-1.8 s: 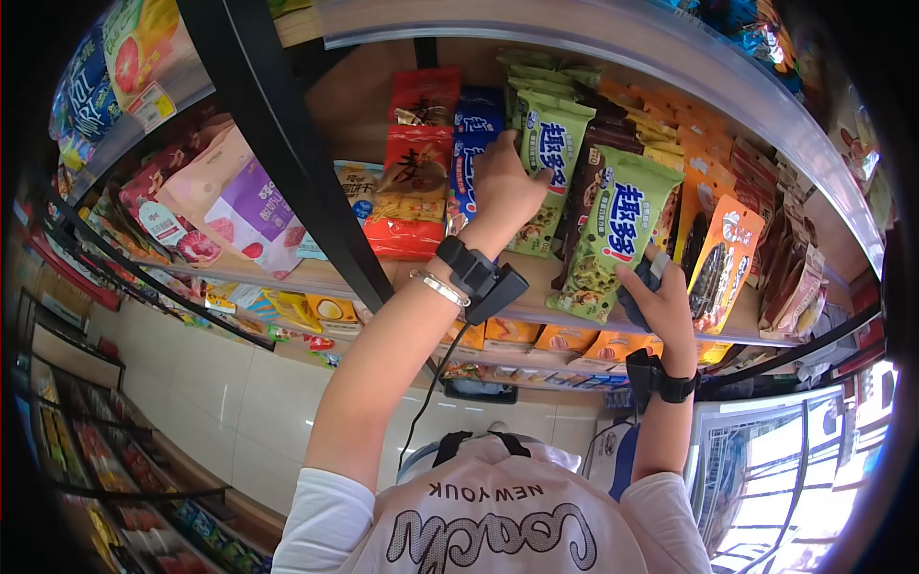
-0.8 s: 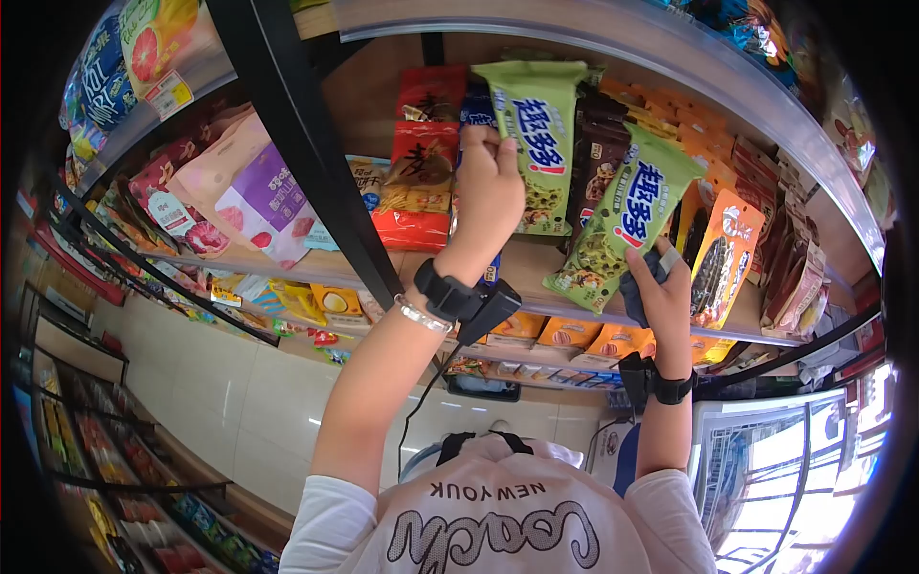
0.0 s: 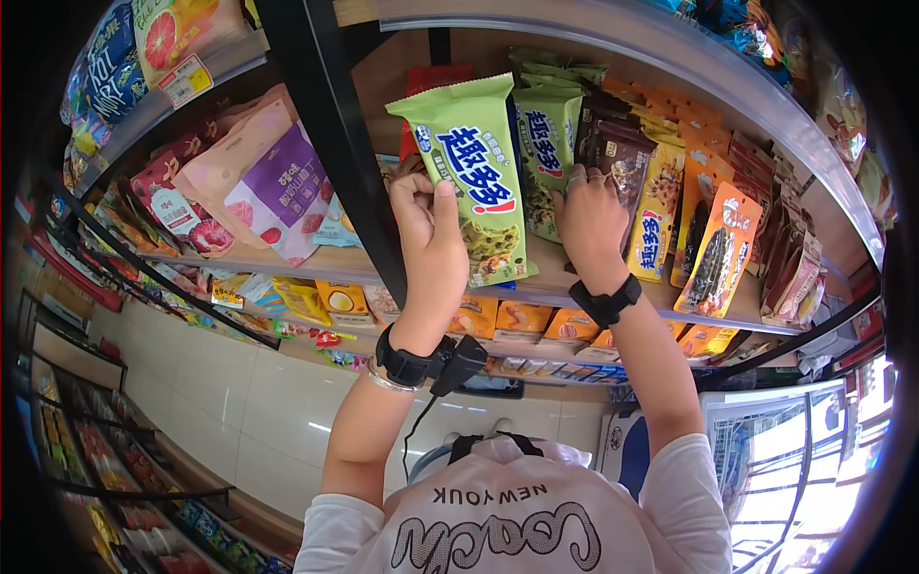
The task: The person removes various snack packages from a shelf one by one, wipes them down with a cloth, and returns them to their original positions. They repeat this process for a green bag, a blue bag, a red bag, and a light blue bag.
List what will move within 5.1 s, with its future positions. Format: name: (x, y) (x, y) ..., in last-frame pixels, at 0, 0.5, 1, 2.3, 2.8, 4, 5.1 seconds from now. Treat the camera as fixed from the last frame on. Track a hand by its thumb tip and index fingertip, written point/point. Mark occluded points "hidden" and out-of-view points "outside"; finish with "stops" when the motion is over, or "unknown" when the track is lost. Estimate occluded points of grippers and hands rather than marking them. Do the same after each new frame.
green cookie pack: (475, 179) (509, 226) (507, 257) (507, 376) (486, 392) (425, 385) (460, 400)
gray-blue cloth: hidden hidden (587, 213) (518, 323) (486, 348) (437, 455) (482, 389)
left hand: (439, 181)/(439, 186) (483, 225)/(476, 226) (480, 258)/(473, 258) (522, 400)/(501, 342) (496, 415)/(486, 364) (421, 402)/(420, 367) (455, 419)/(459, 381)
right hand: (561, 194)/(577, 178) (571, 201)/(574, 203) (562, 206)/(580, 213) (524, 348)/(520, 314) (500, 371)/(488, 352) (450, 477)/(429, 462) (486, 402)/(480, 379)

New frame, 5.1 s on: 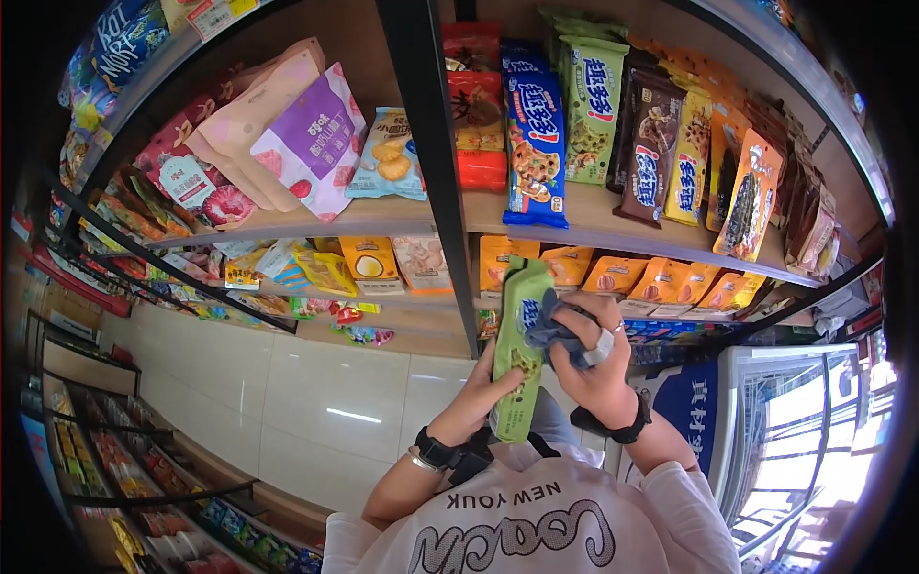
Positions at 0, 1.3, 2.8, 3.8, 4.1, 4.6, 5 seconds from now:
green cookie pack: (521, 349) (520, 351) (500, 341) (519, 355) (532, 366) (564, 342) (605, 290)
gray-blue cloth: (557, 326) (524, 347) (512, 386) (544, 368) (549, 322) (598, 338) (650, 329)
left hand: (520, 369)/(516, 331) (536, 382)/(516, 322) (509, 353)/(497, 314) (510, 344)/(527, 330) (549, 372)/(540, 336) (559, 355)/(542, 296) (616, 293)/(599, 235)
right hand: (559, 341)/(557, 313) (543, 363)/(533, 337) (522, 404)/(506, 383) (542, 380)/(537, 357) (550, 349)/(546, 317) (595, 356)/(598, 329) (644, 335)/(648, 310)

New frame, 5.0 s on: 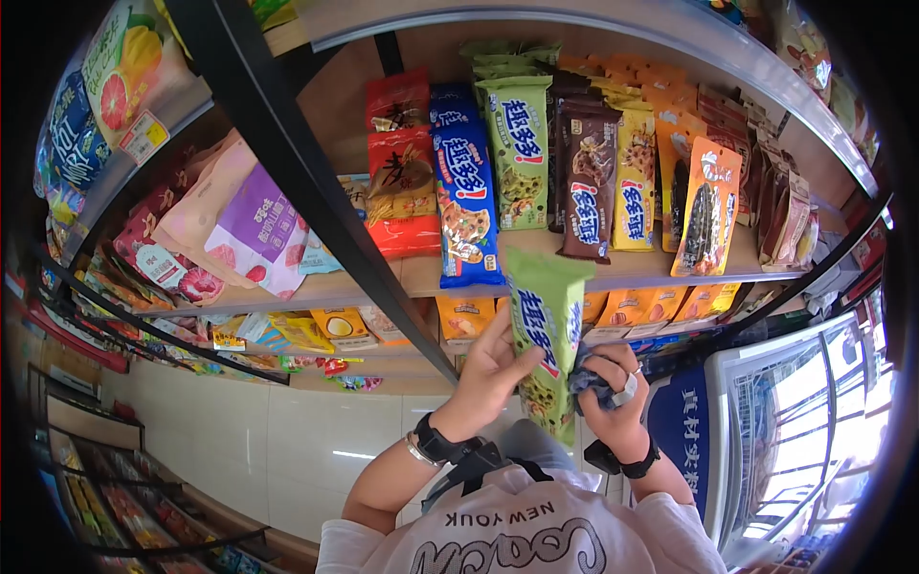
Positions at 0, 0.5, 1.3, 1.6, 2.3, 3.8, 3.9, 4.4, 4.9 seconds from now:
green cookie pack: (546, 342) (531, 184) (522, 170) stops
blue cookie pack: (465, 201) (465, 201) (465, 201) (466, 191) (464, 213) (522, 366) (525, 370) (519, 338) (502, 323)
gray-blue cloth: (589, 380) (576, 293) (524, 250) (522, 256) (540, 276) (518, 332) (533, 304) (519, 358) (530, 410)
left hand: (546, 353)/(529, 292) (544, 190)/(500, 143) (480, 201)/(457, 157) (489, 209)/(432, 157) (507, 262)/(414, 194) (535, 391)/(521, 335) (537, 395)/(525, 341) (527, 370)/(503, 310) (502, 326)/(491, 297)
right hand: (585, 386)/(584, 364) (581, 307)/(576, 276) (531, 266)/(527, 229) (528, 271)/(527, 236) (531, 282)/(538, 243) (530, 357)/(513, 335) (543, 330)/(532, 300) (528, 381)/(518, 356) (542, 433)/(523, 416)

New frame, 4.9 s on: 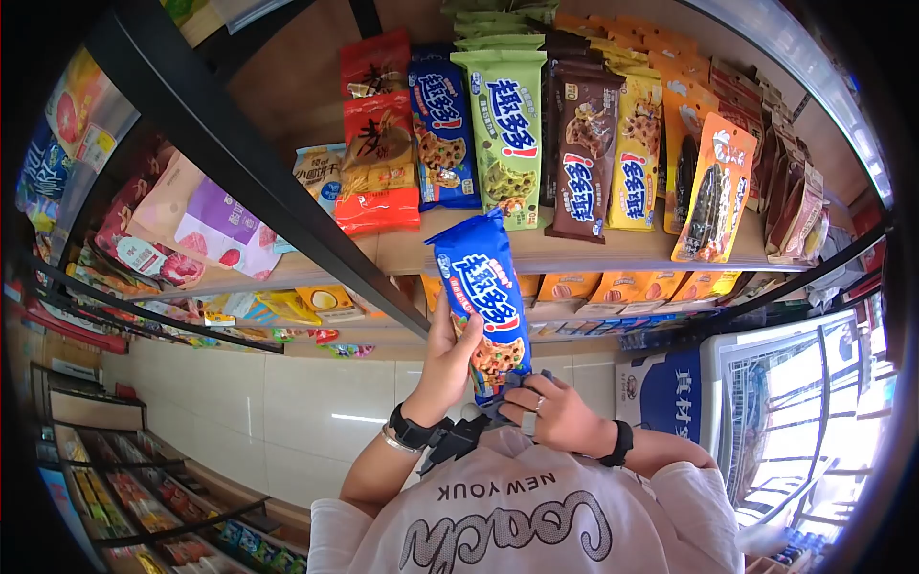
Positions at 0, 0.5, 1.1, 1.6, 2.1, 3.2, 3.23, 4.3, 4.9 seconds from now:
blue cookie pack: (484, 306) (514, 338) (521, 353) (514, 343) (516, 325) (502, 330) (503, 331) (531, 363) (522, 369)
gray-blue cloth: (511, 399) (553, 339) (553, 297) (549, 315) (529, 364) (526, 354) (526, 361) (574, 374) (566, 365)
left hand: (480, 313)/(471, 279) (498, 340)/(502, 303) (513, 359)/(519, 325) (502, 333)/(508, 306) (521, 337)/(507, 300) (513, 347)/(503, 291) (513, 346)/(504, 292) (519, 375)/(532, 340) (513, 359)/(505, 312)
right hand: (524, 423)/(503, 406) (542, 352)/(545, 330) (550, 340)/(553, 307) (543, 340)/(547, 315) (531, 392)/(530, 368) (530, 381)/(523, 361) (527, 388)/(520, 367) (553, 382)/(558, 357) (554, 380)/(558, 358)

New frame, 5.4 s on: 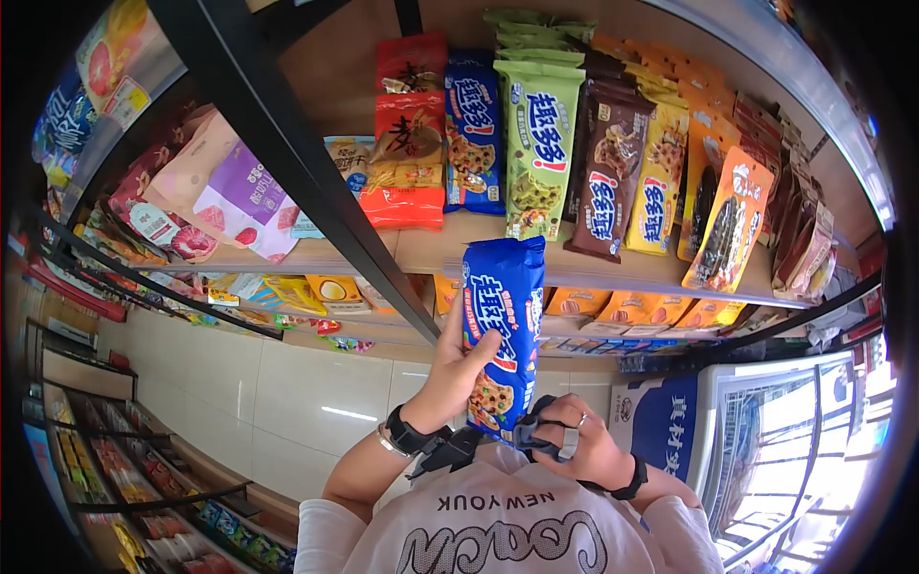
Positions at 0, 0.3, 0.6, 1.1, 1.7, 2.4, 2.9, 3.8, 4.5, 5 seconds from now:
blue cookie pack: (501, 333) (493, 321) (532, 307) (561, 314) (574, 308) (568, 302) (559, 263) (479, 128) stops
blue cookie pack: (475, 135) (475, 135) (475, 135) (476, 131) (475, 130) (468, 129) (424, 91) (422, 149) (426, 168) (426, 175)
gray-blue cloth: (537, 428) (552, 370) (576, 340) (593, 350) (608, 337) (602, 334) (593, 307) hidden hidden hidden
left hand: (498, 329)/(488, 281) (497, 325)/(470, 263) (498, 287)/(498, 243) (490, 149)/(457, 129) (491, 129)/(438, 111) (446, 110)/(427, 115) (399, 92)/(387, 101) (400, 165)/(384, 171) (408, 170)/(397, 179) (406, 170)/(397, 173)
right hand: (536, 448)/(536, 435) (525, 389)/(540, 354) (528, 346)/(536, 311) (560, 344)/(565, 317) (573, 335)/(578, 314) (568, 329)/(573, 308) (561, 288)/(570, 268) (467, 185)/(495, 166) (496, 198)/(497, 190) (491, 209)/(489, 200)

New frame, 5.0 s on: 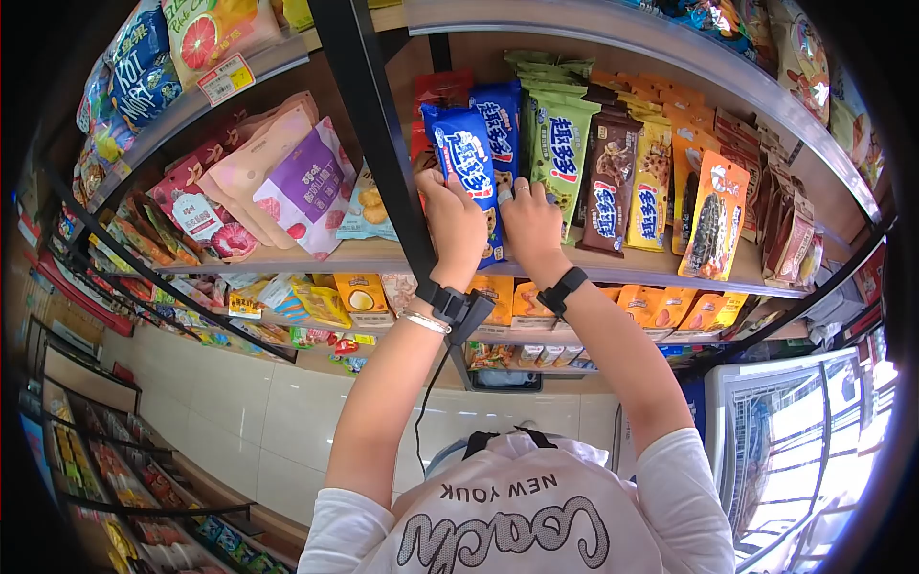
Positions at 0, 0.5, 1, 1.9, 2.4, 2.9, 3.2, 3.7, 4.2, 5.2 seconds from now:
blue cookie pack: (467, 179) (475, 181) (536, 295) (539, 337) (539, 347) (532, 346) (534, 346) (528, 334) (525, 318) (535, 350)
gray-blue cloth: hidden (532, 207) (577, 305) (524, 341) (549, 300) (542, 312) (559, 286) (541, 331) (527, 379) (577, 305)
left hand: (452, 174)/(444, 177) (457, 178)/(448, 183) (529, 306)/(513, 272) (546, 363)/(530, 309) (545, 366)/(534, 312) (537, 366)/(526, 312) (542, 366)/(529, 320) (521, 329)/(521, 304) (518, 315)/(513, 290) (530, 336)/(538, 328)
right hand: (514, 214)/(513, 207) (526, 206)/(529, 187) (544, 317)/(550, 291) (541, 363)/(528, 332) (553, 344)/(546, 310) (549, 343)/(541, 314) (565, 313)/(563, 285) (544, 362)/(535, 336) (545, 400)/(522, 380) (569, 321)/(576, 296)

